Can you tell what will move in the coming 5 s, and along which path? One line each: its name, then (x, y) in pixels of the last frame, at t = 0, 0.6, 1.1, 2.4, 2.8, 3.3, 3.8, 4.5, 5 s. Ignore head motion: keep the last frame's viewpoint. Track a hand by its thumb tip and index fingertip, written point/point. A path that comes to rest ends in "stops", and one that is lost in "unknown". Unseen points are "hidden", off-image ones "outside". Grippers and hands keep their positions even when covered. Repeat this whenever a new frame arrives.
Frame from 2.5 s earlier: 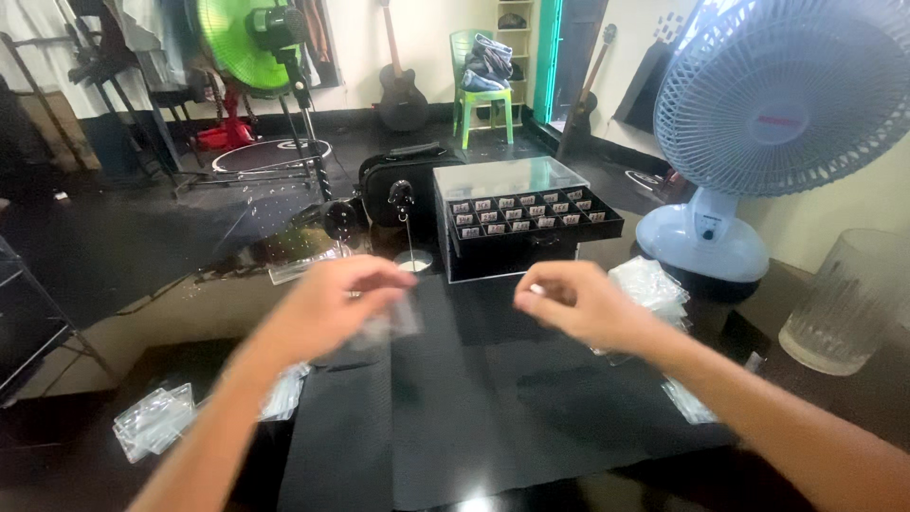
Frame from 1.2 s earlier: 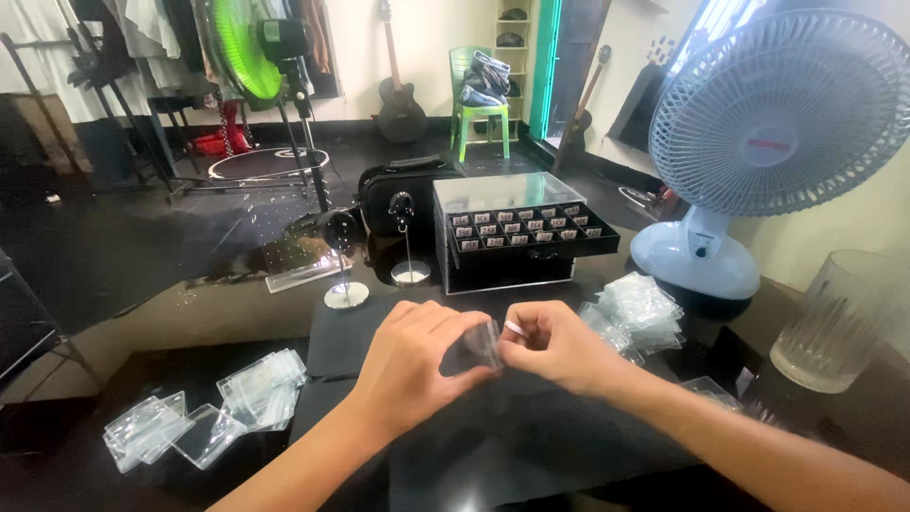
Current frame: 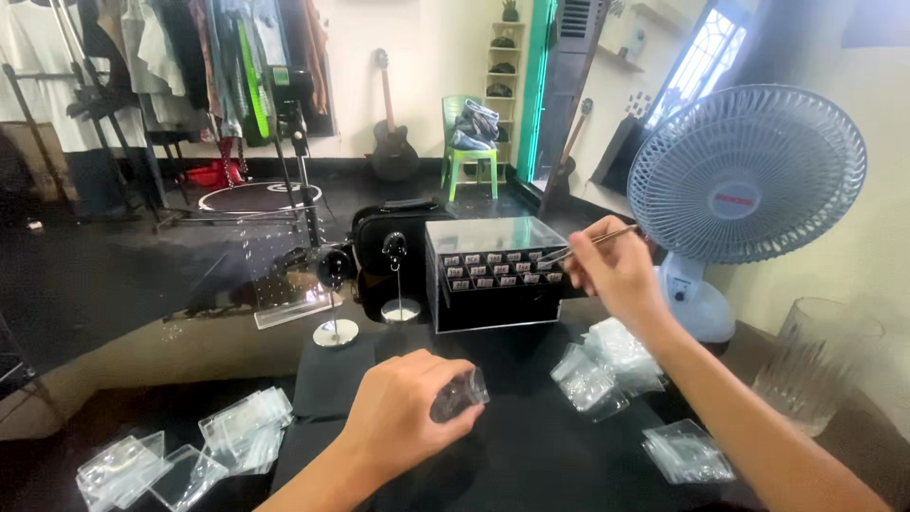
metal tweezers: (586, 246) (565, 256) (569, 261) (501, 349) (496, 356) (491, 356) (496, 344) (633, 291) (602, 283)
small clear zip bag: (459, 394) (458, 397) (458, 386) (478, 398) (484, 406) (477, 402) (477, 391) (617, 322) hidden
left hand: (476, 406)/(470, 376) (475, 411)/(469, 380) (476, 405)/(464, 372) (472, 376)/(474, 382) (476, 383)/(474, 386) (471, 377)/(469, 379) (463, 369)/(462, 367) (443, 375)/(454, 361) (316, 362)/(309, 373)
right hand: (573, 242)/(578, 249) (550, 253)/(568, 267) (558, 247)/(574, 265) (484, 373)/(491, 378) (482, 379)/(490, 384) (483, 379)/(477, 377) (490, 367)/(487, 367) (619, 309)/(628, 319) (593, 292)/(597, 297)

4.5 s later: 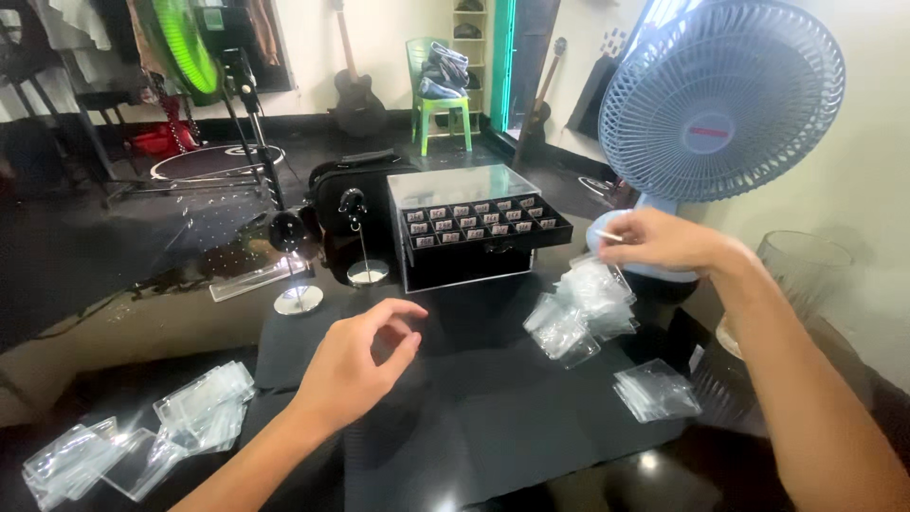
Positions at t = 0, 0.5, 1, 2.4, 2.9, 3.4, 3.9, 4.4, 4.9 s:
metal tweezers: (610, 236) (577, 230) (517, 297) (482, 314) (475, 332) (474, 327) (487, 307) (562, 197) (542, 206)
small clear zip bag: hidden hidden (205, 398) (447, 339) (454, 356) (449, 357) (440, 331) (436, 340) (436, 345)
left hand: (413, 338)/(424, 323) (274, 336)/(269, 347) (193, 401)/(207, 364) (448, 331)/(450, 320) (447, 349)/(439, 346) (457, 371)/(449, 348) (453, 353)/(450, 310) (455, 357)/(447, 318) (455, 362)/(447, 325)
right hand: (596, 256)/(605, 265) (569, 240)/(572, 245) (514, 307)/(510, 299) (464, 326)/(461, 341) (461, 345)/(462, 354) (461, 347)/(464, 353) (468, 319)/(478, 339) (553, 187)/(556, 199) (524, 206)/(524, 198)

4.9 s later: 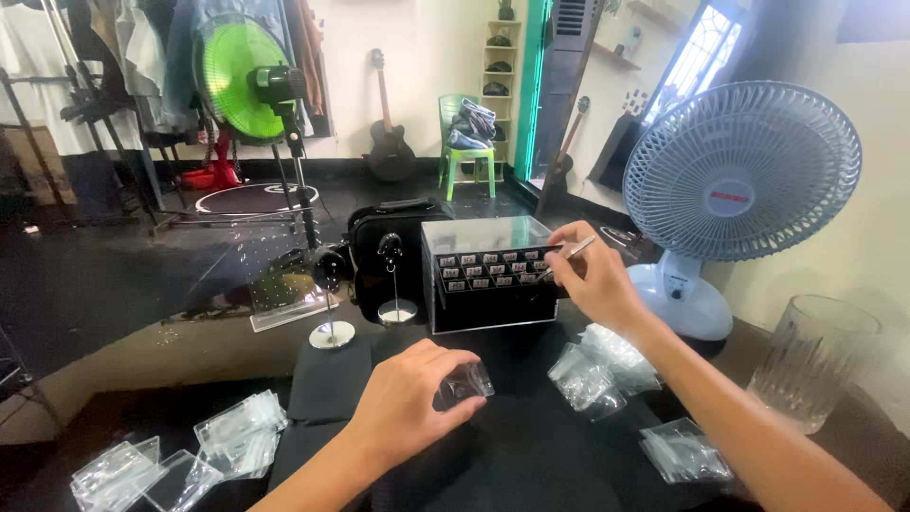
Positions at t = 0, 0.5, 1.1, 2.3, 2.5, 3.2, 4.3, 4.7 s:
metal tweezers: (567, 257) (561, 260) (569, 255) (517, 341) (529, 337) (520, 346) stops
small clear zip bag: (464, 384) (460, 378) (461, 378) (473, 368) (487, 385) (492, 398) (484, 393) (484, 393)
left hand: (481, 401)/(474, 365) (477, 396)/(474, 359) (477, 394)/(473, 357) (498, 386)/(479, 350) (483, 370)/(480, 366) stops
right hand: (551, 256)/(551, 249) (547, 258)/(548, 257) (557, 249)/(556, 251) (493, 354)/(489, 361) (496, 361)/(486, 364) (484, 380)/(483, 377) (484, 374)/(479, 373) (484, 370)/(479, 369)

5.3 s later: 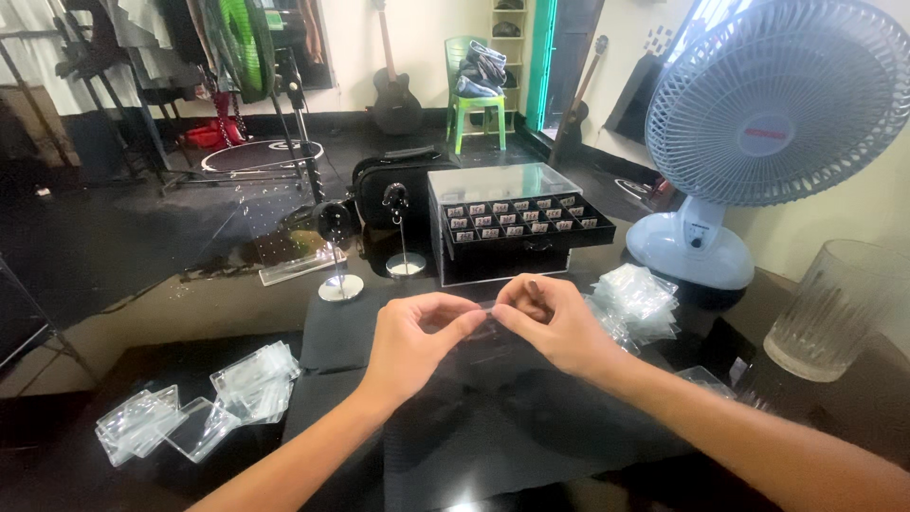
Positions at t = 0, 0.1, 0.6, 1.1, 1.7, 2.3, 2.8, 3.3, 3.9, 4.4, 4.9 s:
metal tweezers: (535, 293) (543, 290) (560, 273) (646, 246) (589, 280) (532, 314) (533, 318) (538, 313) (561, 311) (546, 320) (533, 326)
small clear zip bag: (491, 337) (486, 331) (523, 297) (622, 272) hidden hidden hidden hidden hidden hidden hidden
small clear zip bag: hidden hidden hidden hidden hidden (249, 382) (250, 374) (254, 358) (489, 336) (495, 346) (492, 356)
left hand: (482, 318)/(477, 313) (477, 312)/(476, 311) (479, 310)/(488, 307) (476, 340)/(488, 340) (330, 330)/(324, 332) (256, 390)/(256, 358) (262, 376)/(260, 343) (249, 348)/(262, 330) (496, 315)/(506, 312) (500, 338)/(492, 327) (509, 380)/(498, 334)
right hand: (498, 314)/(493, 314) (501, 312)/(499, 312) (531, 281)/(523, 283) (614, 260)/(643, 267) (543, 278)/(557, 300) (525, 315)/(536, 337) (524, 321)/(528, 336) (529, 316)/(531, 326) (509, 319)/(505, 347) (506, 326)/(502, 346) (503, 343)/(494, 343)

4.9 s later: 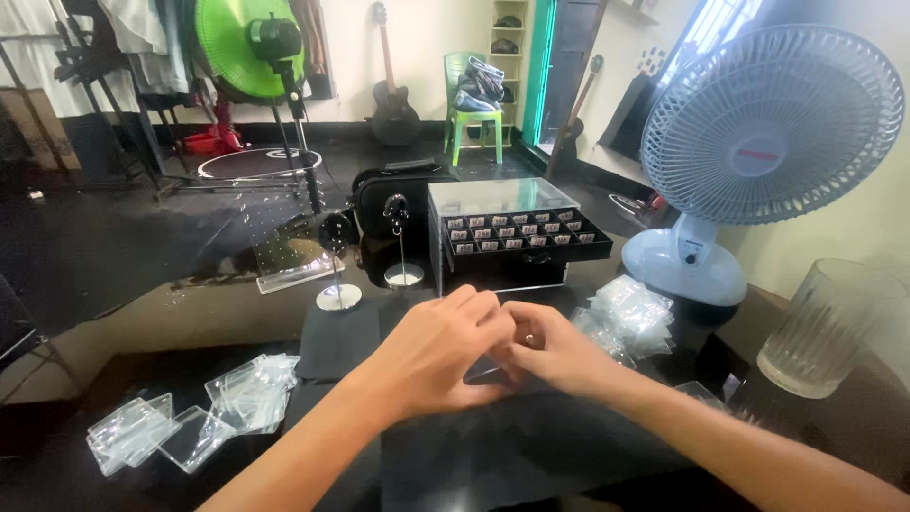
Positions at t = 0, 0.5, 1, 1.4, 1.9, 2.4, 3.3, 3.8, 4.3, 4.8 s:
metal tweezers: (529, 337) (539, 320) (579, 288) (613, 262) (583, 215) (583, 214) (575, 261) (524, 294) (518, 315) (529, 307)
small clear zip bag: (488, 367) (485, 343) (492, 333) (486, 332) (493, 341) (492, 345) (490, 331) (497, 340) (511, 348) (494, 349)
left hand: (504, 391)/(494, 344) (500, 348)/(506, 318) (516, 348)/(510, 304) (501, 350)/(494, 306) (511, 360)/(503, 316) (509, 362)/(501, 318) (510, 344)/(499, 317) (493, 311)/(502, 320) (493, 330)/(495, 331) (493, 321)/(490, 320)
right hand: (499, 354)/(490, 354) (492, 335)/(516, 340) (502, 328)/(510, 332) (663, 191)/(609, 250) (567, 217)/(576, 219) (571, 207)/(582, 222) (572, 237)/(561, 272) (502, 324)/(506, 321) (498, 326)/(498, 328) (495, 324)/(509, 330)

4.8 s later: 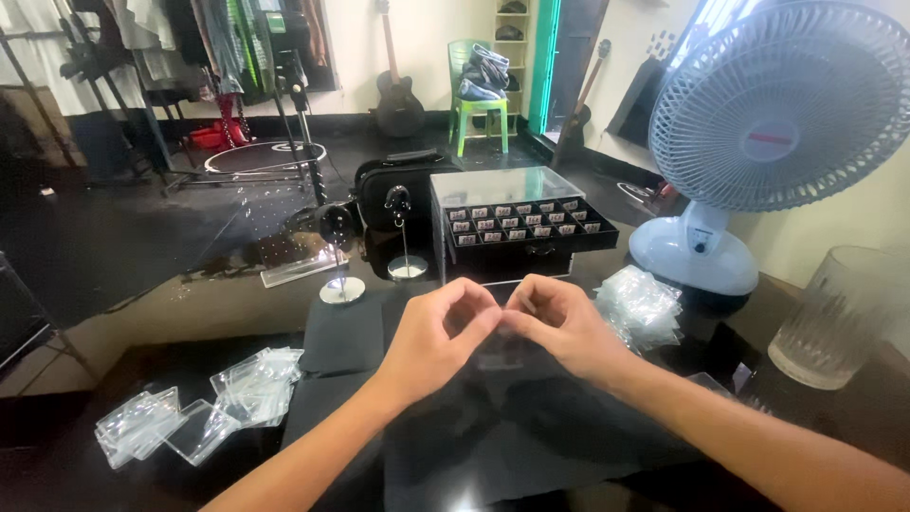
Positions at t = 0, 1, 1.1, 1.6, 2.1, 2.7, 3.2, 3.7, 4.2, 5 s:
metal tweezers: (535, 300) (622, 241) (647, 235) (590, 284) (534, 333) (532, 324) (533, 326) (526, 338) (527, 321) (600, 195)
small clear zip bag: (499, 343) (590, 271) (619, 272) hidden hidden hidden hidden hidden hidden hidden
small clear zip bag: hidden hidden hidden hidden (251, 378) (486, 365) (498, 370) (490, 382) (494, 360) (490, 351)
left hand: (497, 314)/(495, 313) (489, 305)/(501, 311) (493, 323)/(501, 334) (404, 359)/(389, 364) (257, 367)/(274, 337) (487, 345)/(495, 320) (501, 347)/(508, 338) (499, 355)/(502, 347) (507, 369)/(497, 352) (502, 364)/(501, 341)
right hand: (500, 317)/(514, 323) (597, 256)/(592, 260) (618, 255)/(629, 260) (603, 244)/(612, 252) (524, 340)/(537, 346) (502, 331)/(502, 354) (506, 341)/(506, 353) (500, 357)/(494, 367) (499, 346)/(516, 359) (600, 179)/(595, 199)

